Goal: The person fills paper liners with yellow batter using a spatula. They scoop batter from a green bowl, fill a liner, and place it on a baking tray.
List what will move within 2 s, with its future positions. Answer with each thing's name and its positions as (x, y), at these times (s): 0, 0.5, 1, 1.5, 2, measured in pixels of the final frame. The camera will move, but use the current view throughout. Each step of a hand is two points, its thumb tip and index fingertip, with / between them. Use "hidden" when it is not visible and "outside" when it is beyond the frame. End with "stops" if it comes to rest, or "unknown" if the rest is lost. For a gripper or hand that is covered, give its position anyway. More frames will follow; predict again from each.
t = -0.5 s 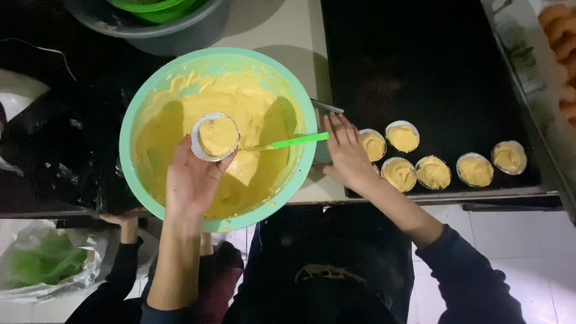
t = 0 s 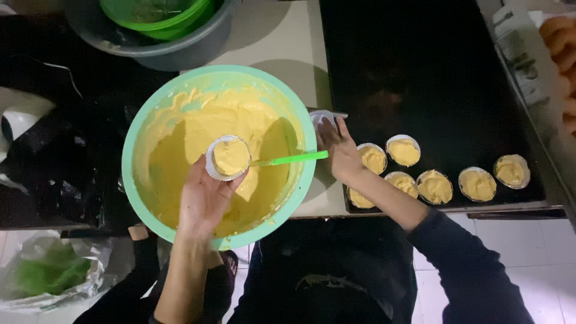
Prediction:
paper liner filled with yellow batter: (229, 157) (245, 159) (290, 172) (442, 146) (421, 158)
left hand: (200, 156)/(225, 144) (220, 154)/(241, 143) (260, 158)/(282, 146) (200, 184)/(172, 158) (190, 184)/(163, 157)
right hand: (327, 150)/(317, 134) (338, 145)/(332, 113) (294, 199)/(263, 147) (429, 159)/(444, 128) (469, 163)/(461, 149)

